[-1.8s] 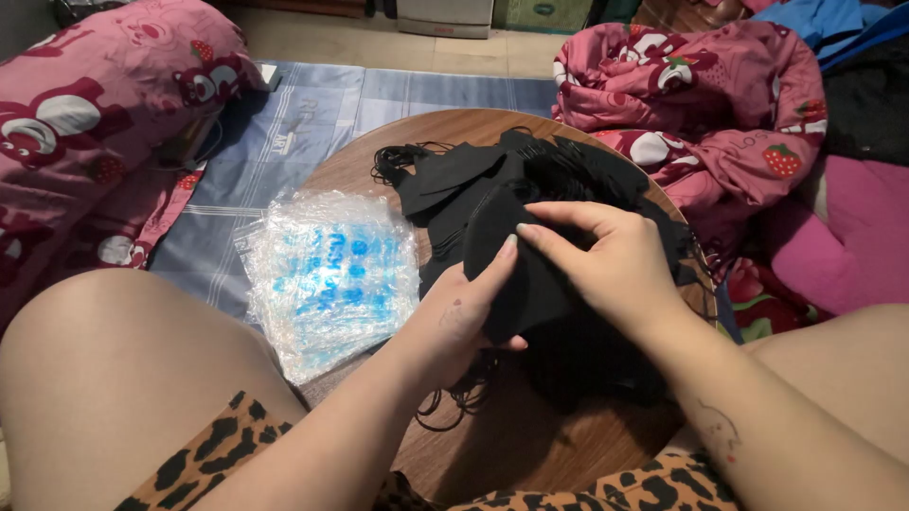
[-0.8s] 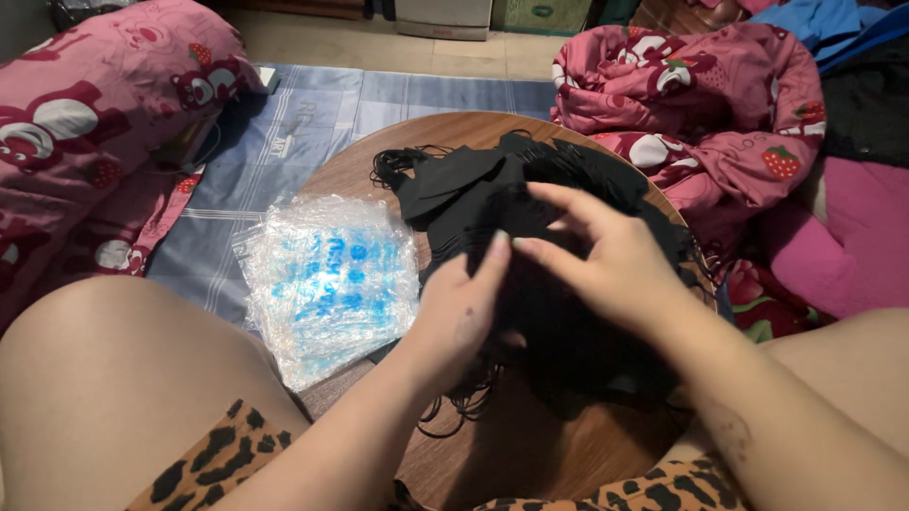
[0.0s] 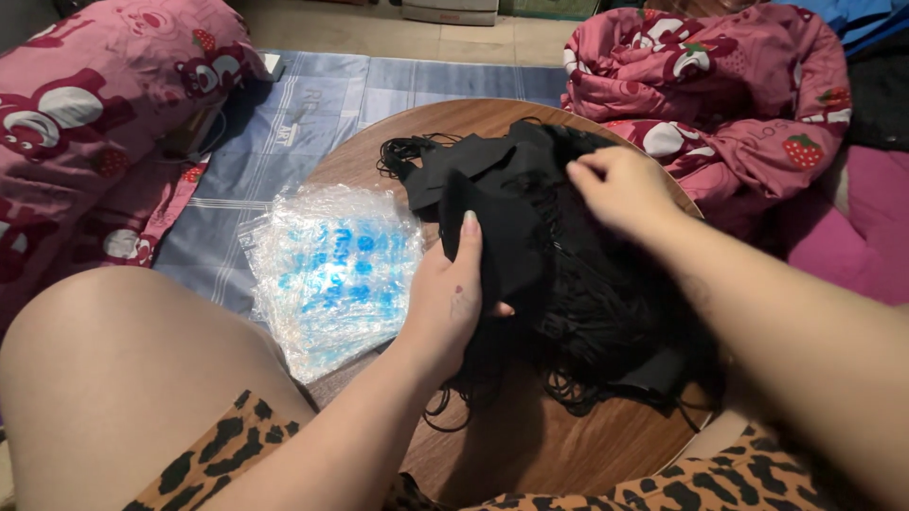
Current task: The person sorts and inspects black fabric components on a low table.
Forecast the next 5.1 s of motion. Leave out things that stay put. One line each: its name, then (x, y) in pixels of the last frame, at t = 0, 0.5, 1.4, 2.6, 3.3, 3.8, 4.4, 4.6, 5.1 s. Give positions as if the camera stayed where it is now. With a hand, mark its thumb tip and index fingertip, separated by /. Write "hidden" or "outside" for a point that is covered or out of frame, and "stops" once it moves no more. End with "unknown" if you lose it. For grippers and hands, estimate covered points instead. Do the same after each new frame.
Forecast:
stack of black face masks: (494, 244) (477, 238) (478, 239) (498, 247) (517, 260) (516, 259) (520, 271) (522, 268) (521, 252)
bundle of black face masks: (571, 170) (625, 104) (597, 211) (587, 211) (594, 195) stops
black face mask: hidden hidden hidden hidden (577, 198) (601, 182) (526, 249) (524, 256) hidden
left hand: (468, 208)/(493, 241) (452, 210)/(482, 223) (448, 203)/(478, 239) (478, 216)/(502, 252) (504, 228)/(525, 267) (495, 229)/(528, 260) (543, 236)/(540, 269) (547, 237)/(544, 271) (549, 256)/(541, 288)
right hand: (570, 168)/(575, 164) (673, 80)/(678, 52) (633, 175)/(639, 182) (618, 199)/(626, 179) (590, 222)/(616, 187) (642, 155)/(656, 164) (543, 221)/(543, 194) (540, 225)/(539, 202) (534, 219)/(534, 158)

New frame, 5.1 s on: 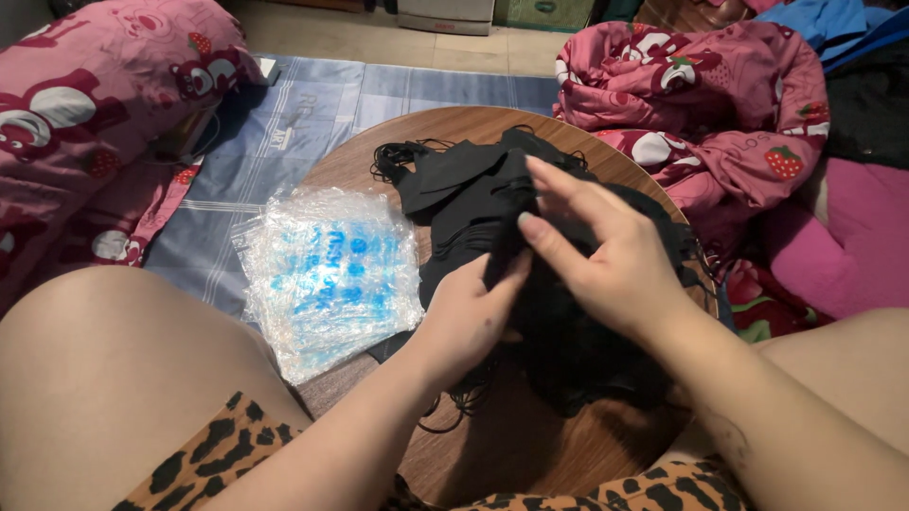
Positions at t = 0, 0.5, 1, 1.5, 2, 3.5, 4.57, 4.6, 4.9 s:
stack of black face masks: (514, 255) (509, 269) (477, 229) (504, 253) (502, 254) (513, 276) (504, 269) (504, 269) (518, 269)
black face mask: hidden hidden hidden (571, 205) (574, 205) (517, 266) hidden hidden hidden
left hand: (541, 260)/(533, 291) (529, 281)/(525, 306) (455, 200)/(478, 234) (511, 267)/(503, 269) (506, 261)/(501, 269) (540, 239)/(538, 275) (548, 267)/(537, 304) (549, 268)/(537, 303) (525, 235)/(523, 285)
right hand: (527, 223)/(528, 164) (508, 243)/(490, 219) (549, 234)/(553, 208) (569, 221)/(600, 185) (567, 238)/(611, 183) (534, 225)/(526, 211) (520, 237)/(487, 218) (520, 238)/(486, 220) (531, 241)/(517, 178)

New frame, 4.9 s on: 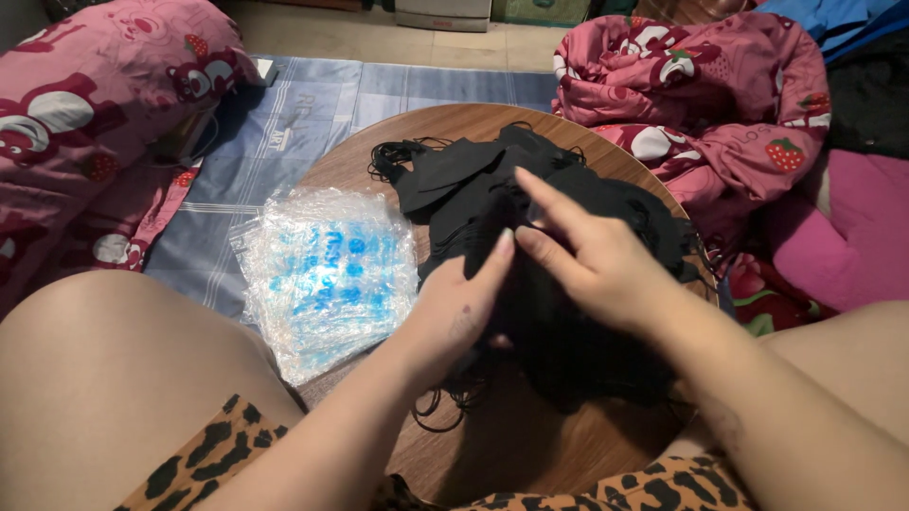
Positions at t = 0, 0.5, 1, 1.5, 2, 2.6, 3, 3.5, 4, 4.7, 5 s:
stack of black face masks: (514, 267) (492, 254) (500, 258) (503, 261) (500, 271) (512, 268) (514, 269) (502, 259) (486, 247) (520, 271) (519, 271)
black face mask: hidden (571, 204) (580, 200) (601, 153) (511, 251) (515, 263) hidden hidden hidden hidden hidden
left hand: (520, 232)/(520, 283) (478, 206)/(493, 248) (482, 211)/(499, 255) (477, 219)/(515, 246) (438, 192)/(505, 240) (485, 196)/(521, 240) (523, 238)/(525, 272) (524, 266)/(521, 303) (464, 194)/(481, 244) (505, 227)/(515, 282) (510, 229)/(520, 284)
right hand: (526, 238)/(512, 175) (581, 201)/(613, 171) (586, 231)/(611, 175) (650, 152)/(667, 135) (532, 220)/(526, 192) (531, 222)/(520, 201) (524, 223)/(520, 179) (497, 268)/(479, 201) (561, 199)/(564, 176) (579, 242)/(605, 173) (590, 210)/(613, 188)

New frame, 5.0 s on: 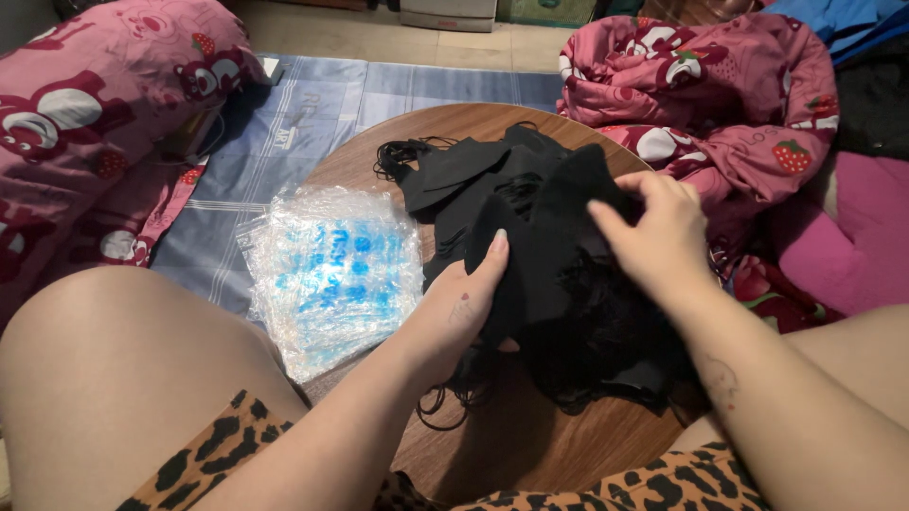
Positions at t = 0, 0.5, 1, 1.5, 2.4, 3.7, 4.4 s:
stack of black face masks: (525, 270) (504, 266) (509, 267) (518, 268) (512, 260) (521, 267) (509, 272)
black face mask: (574, 196) (567, 195) (523, 250) (520, 262) hidden hidden hidden
black face mask: hidden hidden hidden hidden hidden (578, 195) (556, 213)
left hand: (517, 227)/(526, 283) (505, 216)/(513, 258) (531, 226)/(527, 257) (541, 242)/(537, 270) (547, 259)/(537, 314) (509, 213)/(519, 261) (484, 219)/(527, 248)
right hand: (596, 210)/(619, 188) (605, 181)/(617, 166) (544, 225)/(539, 199) (542, 230)/(534, 208) (496, 262)/(479, 212) (586, 235)/(622, 196) (586, 208)/(594, 168)

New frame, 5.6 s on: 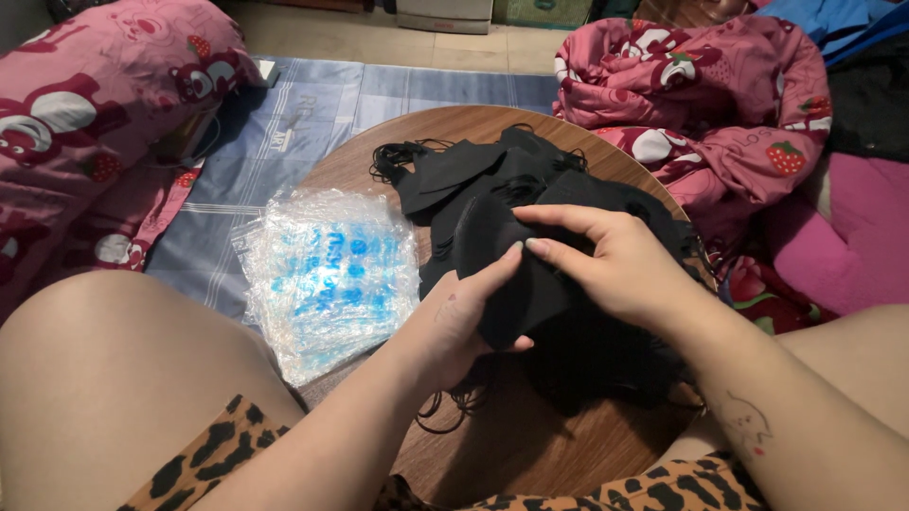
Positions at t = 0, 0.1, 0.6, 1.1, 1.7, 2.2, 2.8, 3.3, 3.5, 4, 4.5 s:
stack of black face masks: (511, 275) (511, 275) (518, 270) (509, 257) (518, 271) (527, 279) (526, 279) (488, 270) (503, 273) (519, 277) (526, 276)
black face mask: hidden hidden hidden hidden (568, 209) (571, 205) (590, 173) (540, 223) (529, 251) (520, 270) hidden
left hand: (537, 241)/(527, 268) (541, 243)/(533, 270) (533, 263)/(544, 272) (537, 266)/(535, 300) (521, 226)/(517, 273) (522, 232)/(521, 280) (518, 232)/(519, 282) (486, 213)/(501, 247) (501, 211)/(512, 252) (542, 244)/(539, 270) (541, 247)/(550, 276)
right hand: (530, 246)/(512, 214) (528, 245)/(512, 214) (513, 248)/(505, 179) (497, 260)/(488, 180) (581, 196)/(595, 185) (575, 233)/(607, 197) (624, 160)/(640, 158) (571, 211)/(577, 168) (548, 223)/(541, 196) (540, 234)/(528, 208) (540, 232)/(534, 202)

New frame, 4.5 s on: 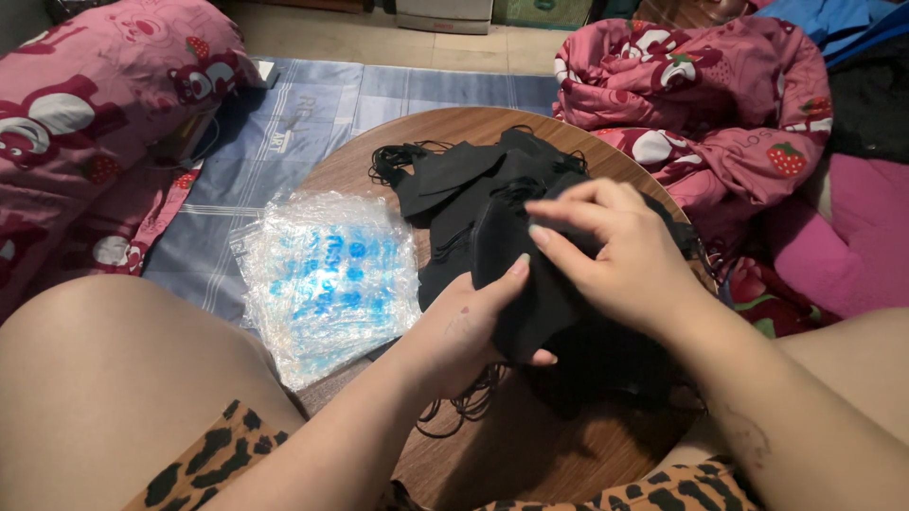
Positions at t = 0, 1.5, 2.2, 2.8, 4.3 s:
black face mask: hidden (572, 206) (569, 203) (578, 187) (518, 264)
left hand: (541, 251)/(550, 279) (541, 240)/(542, 276) (544, 260)/(546, 293) (499, 236)/(531, 261) (556, 273)/(550, 279)
right hand: (539, 236)/(533, 205) (565, 234)/(612, 167) (570, 231)/(595, 203) (616, 178)/(628, 153) (517, 236)/(519, 196)

